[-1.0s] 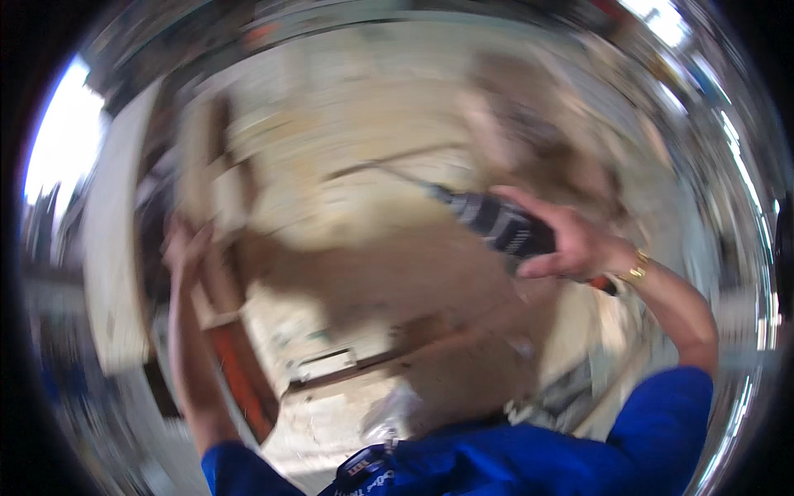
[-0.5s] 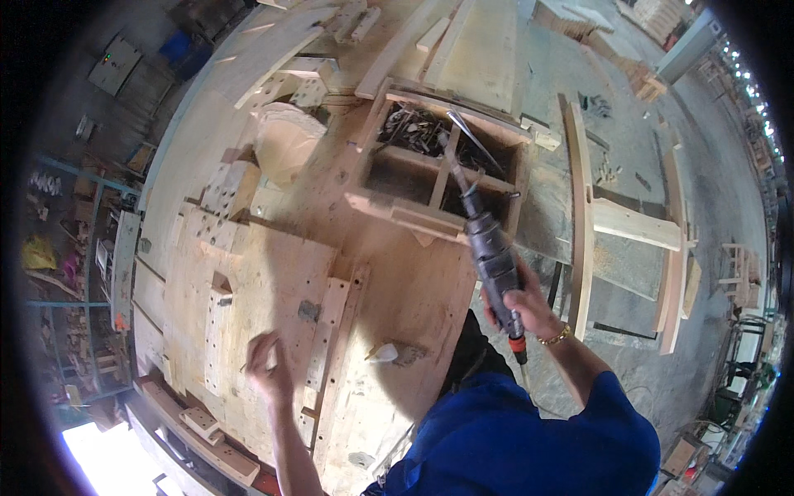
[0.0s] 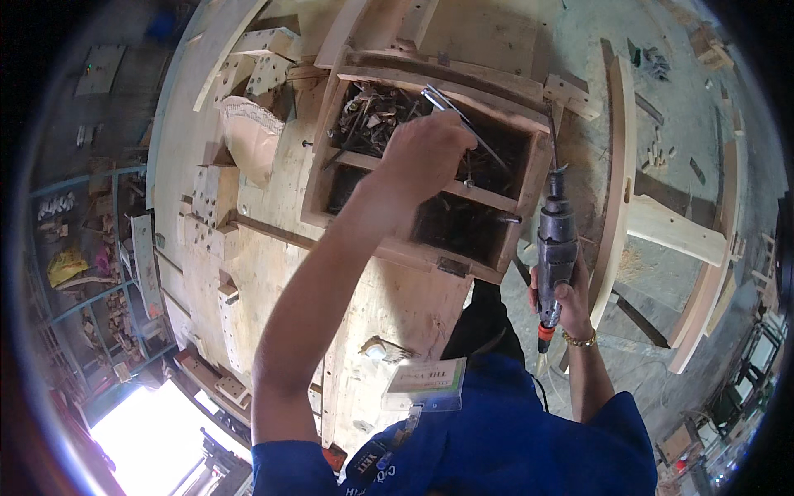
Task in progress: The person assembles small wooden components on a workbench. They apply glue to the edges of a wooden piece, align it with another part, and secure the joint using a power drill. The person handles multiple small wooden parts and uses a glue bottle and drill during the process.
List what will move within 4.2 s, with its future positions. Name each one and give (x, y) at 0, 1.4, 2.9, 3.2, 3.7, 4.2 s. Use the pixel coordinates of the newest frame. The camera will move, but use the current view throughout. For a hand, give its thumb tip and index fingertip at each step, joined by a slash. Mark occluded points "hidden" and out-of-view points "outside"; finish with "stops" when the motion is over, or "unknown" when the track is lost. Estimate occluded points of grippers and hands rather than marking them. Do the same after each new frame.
gray power drill: (555, 246) (539, 234) (545, 230) (542, 226) stops
left hand: (457, 148)/(463, 143) (332, 204)/(333, 193) (374, 206)/(373, 209) (367, 211)/(366, 211) (357, 211)/(365, 214) (376, 196)/(380, 191)
right hand: (558, 290)/(562, 224) (546, 270)/(537, 226) (550, 271)/(543, 226) (548, 271)/(537, 224) stops

